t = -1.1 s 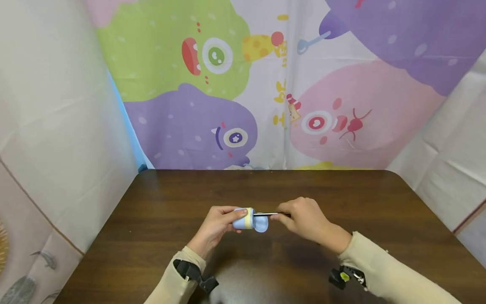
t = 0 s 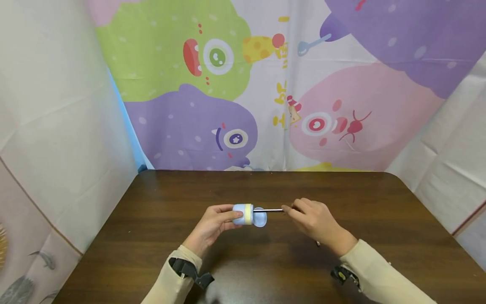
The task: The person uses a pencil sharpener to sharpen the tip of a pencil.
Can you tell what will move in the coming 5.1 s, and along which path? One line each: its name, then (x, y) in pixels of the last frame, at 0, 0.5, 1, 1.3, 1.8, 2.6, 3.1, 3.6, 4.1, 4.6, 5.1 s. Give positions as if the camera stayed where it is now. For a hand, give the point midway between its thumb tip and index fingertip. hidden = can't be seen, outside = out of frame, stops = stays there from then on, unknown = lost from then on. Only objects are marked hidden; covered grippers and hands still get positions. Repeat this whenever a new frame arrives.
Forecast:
right hand: (280, 206) (279, 211) (282, 210) (281, 213) (274, 208) (273, 210) (281, 213) (272, 211) (278, 208) (270, 214) (273, 215)

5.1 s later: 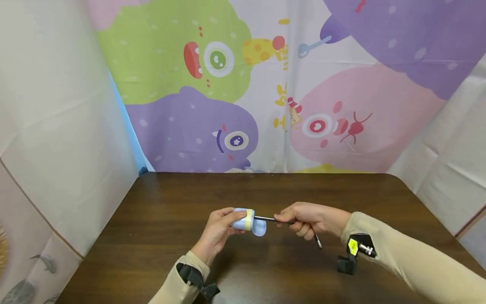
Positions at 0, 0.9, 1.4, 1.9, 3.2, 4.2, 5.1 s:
right hand: (274, 217) (280, 211) (279, 217) (284, 221) (276, 221) (277, 209) (273, 218)

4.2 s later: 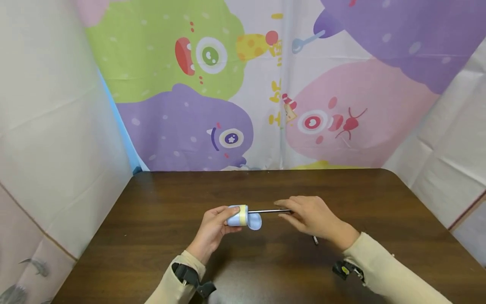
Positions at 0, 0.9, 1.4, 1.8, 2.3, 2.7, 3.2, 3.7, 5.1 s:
long dark pencil: (272, 211) (271, 215) (275, 219) (271, 212) (270, 213) (272, 216) (273, 217) (271, 217) (285, 208)
right hand: (272, 207) (268, 216) (272, 217) (268, 209) (266, 211) (272, 213) (268, 216) (268, 217) (283, 209)

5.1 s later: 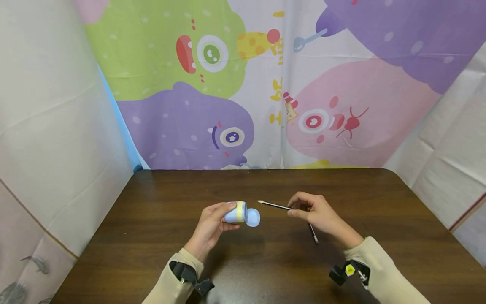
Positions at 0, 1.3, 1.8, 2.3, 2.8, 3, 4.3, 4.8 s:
long dark pencil: (286, 208) (273, 214) (274, 217) (271, 211) (270, 214) stops
right hand: (284, 208) (270, 214) (272, 216) (267, 207) (267, 210) (264, 212) (269, 210) (268, 214)

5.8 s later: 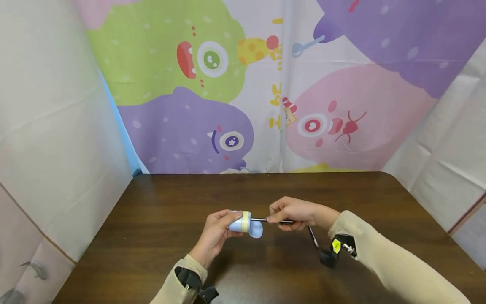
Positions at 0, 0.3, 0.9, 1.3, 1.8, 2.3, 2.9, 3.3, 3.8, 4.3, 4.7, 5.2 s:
long dark pencil: (273, 221) (271, 216) (271, 218) (268, 217) (273, 221) (271, 219) (271, 218) (270, 218) (273, 221) (277, 218) (297, 208) (324, 205)
right hand: (269, 219) (265, 213) (270, 215) (268, 215) (269, 218) (269, 212) (266, 215) (270, 217) (271, 218) (279, 217) (290, 207) (313, 200)

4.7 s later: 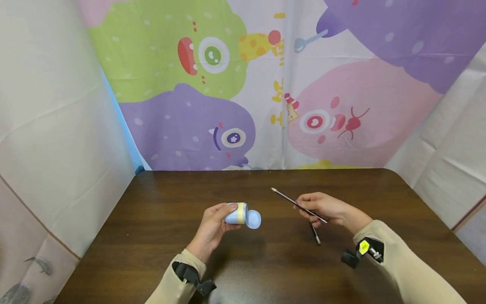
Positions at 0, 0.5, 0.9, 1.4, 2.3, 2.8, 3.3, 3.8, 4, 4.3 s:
long dark pencil: (299, 205) (326, 203) (328, 214) (325, 218) stops
short dark blue pencil: (314, 229) (314, 229) (314, 229) (314, 229) (314, 229) (309, 227) (306, 221) (285, 212) (280, 217) (277, 221)
right hand: (292, 204) (316, 197) (319, 208) (318, 211) (309, 211) (304, 223) (299, 218) (280, 211) (275, 216) (269, 220)

